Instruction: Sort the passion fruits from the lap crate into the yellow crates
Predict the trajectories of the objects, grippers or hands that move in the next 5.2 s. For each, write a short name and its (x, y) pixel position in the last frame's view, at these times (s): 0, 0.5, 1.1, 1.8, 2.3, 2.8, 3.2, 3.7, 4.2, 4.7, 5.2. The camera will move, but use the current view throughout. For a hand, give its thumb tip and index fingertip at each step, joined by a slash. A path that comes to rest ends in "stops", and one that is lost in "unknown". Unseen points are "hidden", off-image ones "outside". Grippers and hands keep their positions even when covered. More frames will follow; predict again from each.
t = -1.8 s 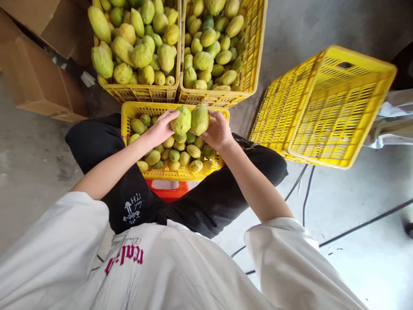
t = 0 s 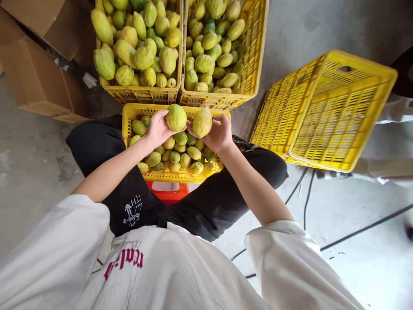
right hand: (207, 107)/(198, 114) (197, 114)/(200, 116) (204, 110)/(199, 114) (205, 109)/(196, 114) (196, 109)/(189, 117) (199, 107)/(189, 113) (194, 111)/(190, 117) (200, 107)/(192, 114) (193, 111)/(192, 116) (205, 108)/(196, 113) (195, 112)/(193, 116)

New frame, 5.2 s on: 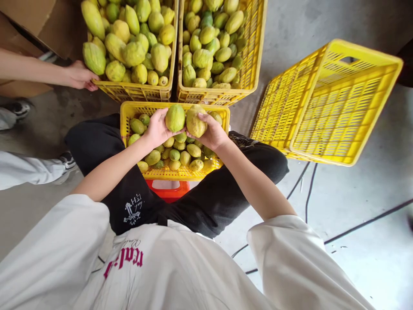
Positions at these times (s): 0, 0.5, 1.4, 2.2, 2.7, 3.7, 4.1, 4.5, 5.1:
left hand: (168, 102)/(180, 104) (166, 107)/(173, 106) (170, 108)/(174, 105) (173, 107)/(175, 106) (169, 103)/(176, 105) (176, 109)/(174, 109) (178, 116)/(175, 109) (172, 108)/(178, 108) (176, 114)/(176, 115)
right hand: (193, 109)/(191, 113) (197, 108)/(193, 113) (201, 101)/(195, 108) (193, 108)/(194, 110) (199, 99)/(191, 106) (197, 100)/(191, 105) (191, 106)/(191, 110) (198, 103)/(191, 106) (195, 113)/(193, 112)

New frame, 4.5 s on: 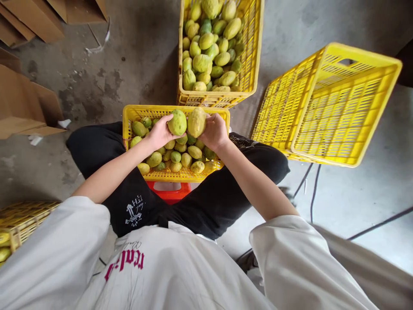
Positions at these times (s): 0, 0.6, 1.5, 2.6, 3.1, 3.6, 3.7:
left hand: (173, 111)/(179, 111) (176, 117)/(176, 117) (175, 110)/(179, 114) (180, 118)/(175, 107) (176, 115)/(177, 104) (180, 119)/(177, 111) (180, 121)/(173, 112)
right hand: (198, 105)/(191, 109) (195, 115)/(193, 115) (195, 109)/(190, 110) (202, 109)/(198, 105) (190, 117)/(194, 109) (193, 114)/(193, 112) (192, 116)/(192, 113)

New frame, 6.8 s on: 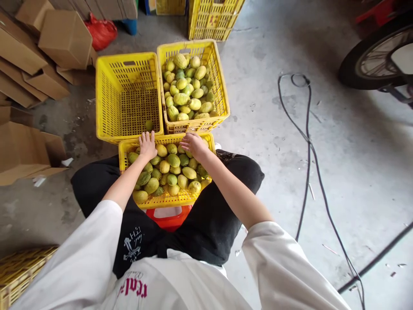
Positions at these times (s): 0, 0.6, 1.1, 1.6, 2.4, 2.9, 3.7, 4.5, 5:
wrinkled pale green passion fruit: hidden hidden hidden hidden (161, 162) (148, 162) (155, 183) (154, 186) (148, 181)
yellow-green passion fruit: hidden hidden hidden hidden hidden (174, 156) (176, 184) (185, 177) (180, 177)
left hand: (156, 149)/(152, 131) (167, 212)/(169, 210) (160, 184)/(165, 180) (153, 179)/(158, 177) (163, 175)/(164, 159) (157, 172)/(150, 154) (151, 177)/(154, 171) (150, 176)/(153, 177) (139, 178)/(145, 173)
right hand: (181, 137)/(183, 133) (185, 156)/(182, 151) (182, 173)/(178, 170) (178, 169)/(175, 161) (166, 168)/(172, 160) (163, 158)/(172, 147) (174, 178)/(175, 175) (187, 166)/(182, 169) (187, 171)/(176, 167)

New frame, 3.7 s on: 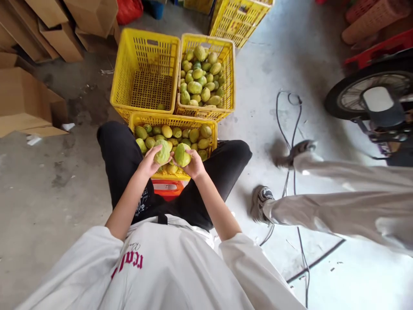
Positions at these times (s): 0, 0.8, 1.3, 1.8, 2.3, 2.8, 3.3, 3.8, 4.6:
yellow-green passion fruit: (183, 155) (192, 150) (188, 148) (190, 150) (193, 148) (187, 152) (184, 157) (185, 155) hidden
left hand: (161, 144)/(164, 141) (161, 141)/(163, 145) (152, 140)/(157, 139) (154, 142)/(159, 142) (148, 138)/(155, 138) (153, 138)/(158, 137) (154, 138)/(158, 141) (157, 141)/(159, 139) (155, 141)/(154, 143)
right hand: (183, 147)/(182, 147) (196, 138)/(190, 143) (196, 142)/(185, 140) (195, 141)/(189, 142) (198, 141)/(194, 142) (193, 144)/(188, 141) (185, 150)/(181, 146) (187, 145)/(187, 144) unknown

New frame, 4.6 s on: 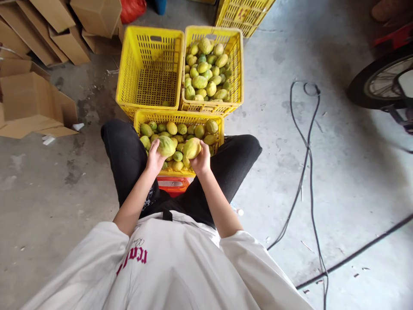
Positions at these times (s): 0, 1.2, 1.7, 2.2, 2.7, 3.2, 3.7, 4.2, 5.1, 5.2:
left hand: (159, 138)/(158, 139) (169, 142)/(164, 140) (164, 139)/(161, 139) (163, 138)/(164, 139) (172, 144)/(164, 139) (171, 142)/(165, 139) (171, 141)/(166, 140) (170, 143)/(168, 142) (164, 141)/(163, 140) (165, 143)/(164, 139)

